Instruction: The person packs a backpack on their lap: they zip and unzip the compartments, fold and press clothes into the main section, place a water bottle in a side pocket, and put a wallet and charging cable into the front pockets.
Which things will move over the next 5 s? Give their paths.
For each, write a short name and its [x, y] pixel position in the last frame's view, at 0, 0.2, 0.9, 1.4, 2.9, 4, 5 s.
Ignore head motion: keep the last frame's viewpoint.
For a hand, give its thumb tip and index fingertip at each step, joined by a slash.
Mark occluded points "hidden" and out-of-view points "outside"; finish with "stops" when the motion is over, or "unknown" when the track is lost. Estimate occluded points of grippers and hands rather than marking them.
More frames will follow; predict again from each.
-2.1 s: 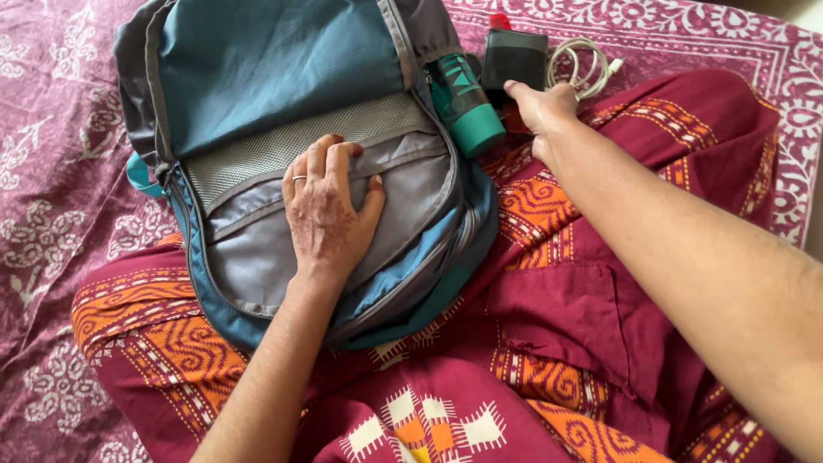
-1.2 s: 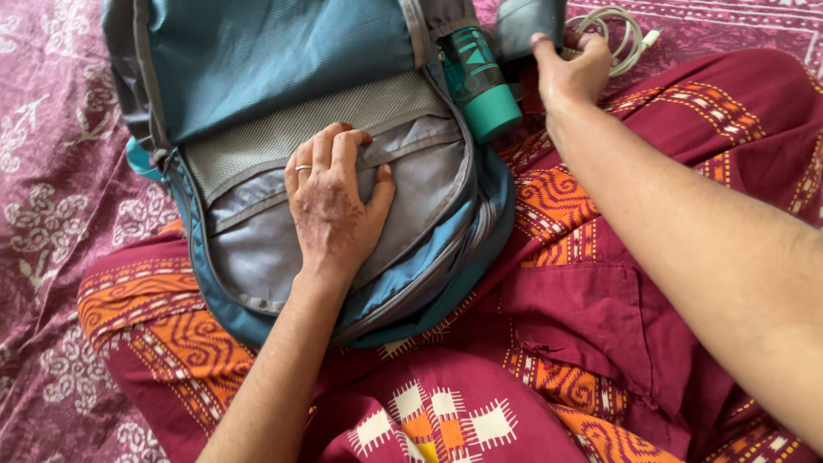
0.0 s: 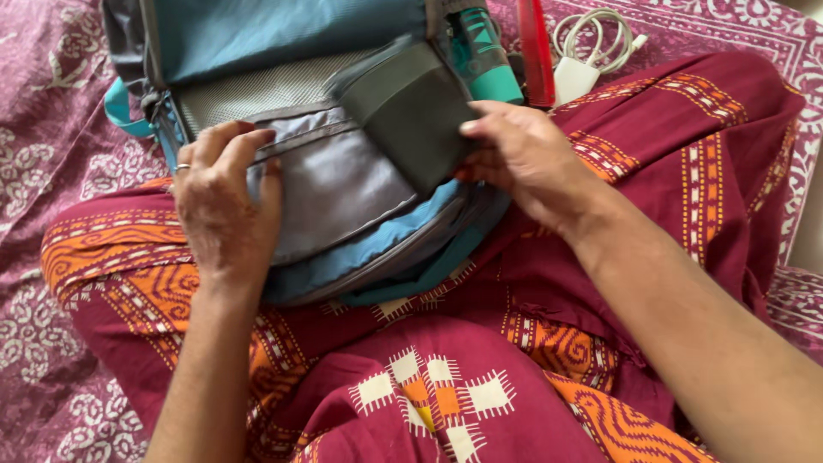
black leather wallet: [405, 113] [331, 178] [304, 217] [278, 180] hidden hidden hidden
teal and grey backpack: [321, 135] [322, 128] [317, 134] [317, 133] [319, 127] [329, 118] [324, 127]
left hand: [272, 164]/[267, 143] [248, 165]/[241, 148] [218, 154]/[213, 157] [205, 139]/[196, 135] [234, 133]/[235, 120] [267, 121]/[244, 122] [264, 178]/[247, 170]
right hand: [474, 124]/[459, 108] [391, 160]/[375, 161] [332, 195]/[358, 220] [316, 169]/[327, 200] [433, 80]/[434, 63] [534, 86]/[567, 52] [538, 71]/[548, 53]

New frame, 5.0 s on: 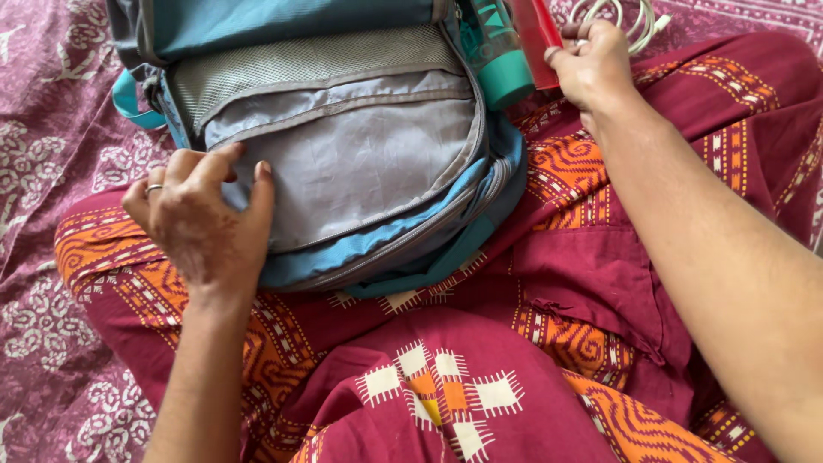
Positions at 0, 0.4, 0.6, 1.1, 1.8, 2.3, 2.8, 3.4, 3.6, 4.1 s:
black leather wallet: hidden hidden hidden hidden [267, 140] [303, 172] [317, 179] [267, 120] [266, 117] [257, 112]
left hand: [261, 170]/[243, 161] [259, 166]/[219, 151] [269, 141]/[215, 147] [290, 71]/[167, 87] [310, 142]/[214, 154] [338, 231]/[287, 229] [198, 149]/[197, 141] [241, 146]/[202, 78] [239, 156]/[196, 83] [262, 151]/[195, 87]
right hand: [548, 52]/[559, 33] [500, 85]/[513, 56] [451, 96]/[459, 63] [398, 123]/[402, 85] [394, 143]/[397, 115] [320, 174]/[359, 154] [343, 146]/[341, 167] [292, 105]/[306, 126] [290, 122]/[301, 116] [298, 140]/[316, 110]

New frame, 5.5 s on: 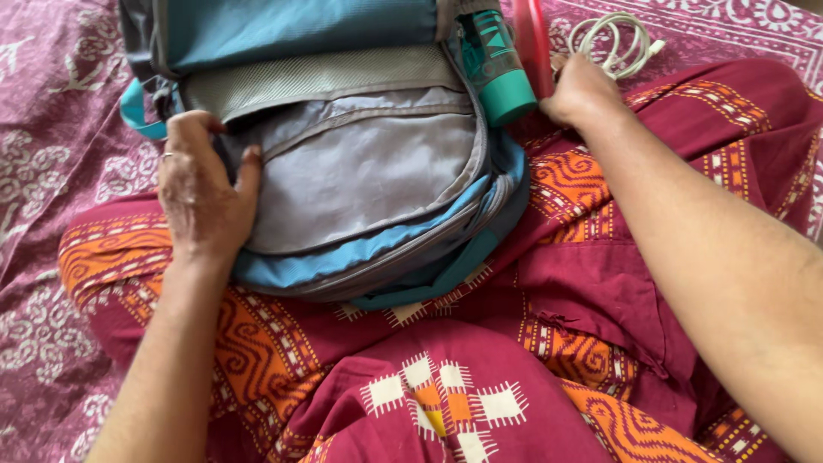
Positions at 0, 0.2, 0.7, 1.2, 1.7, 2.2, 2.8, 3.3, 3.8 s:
red plastic comb: [534, 45] [560, 46] [397, 111] [357, 174] [290, 151] [260, 165] [260, 174] stops
left hand: [251, 149]/[219, 129] [260, 166]/[241, 152] [243, 162]/[238, 155] [223, 141]/[216, 132] [231, 142]/[223, 140] [235, 163]/[229, 159] [287, 179]/[244, 156] [267, 180]/[247, 154] [348, 162]/[329, 128]
right hand: [543, 101]/[547, 74] [553, 81]/[567, 70] [477, 151]/[460, 134] [420, 182]/[410, 168] [325, 179]/[307, 145] [285, 185]/[301, 139] [342, 132]/[348, 112] [553, 65]/[609, 71] [554, 71]/[638, 78]

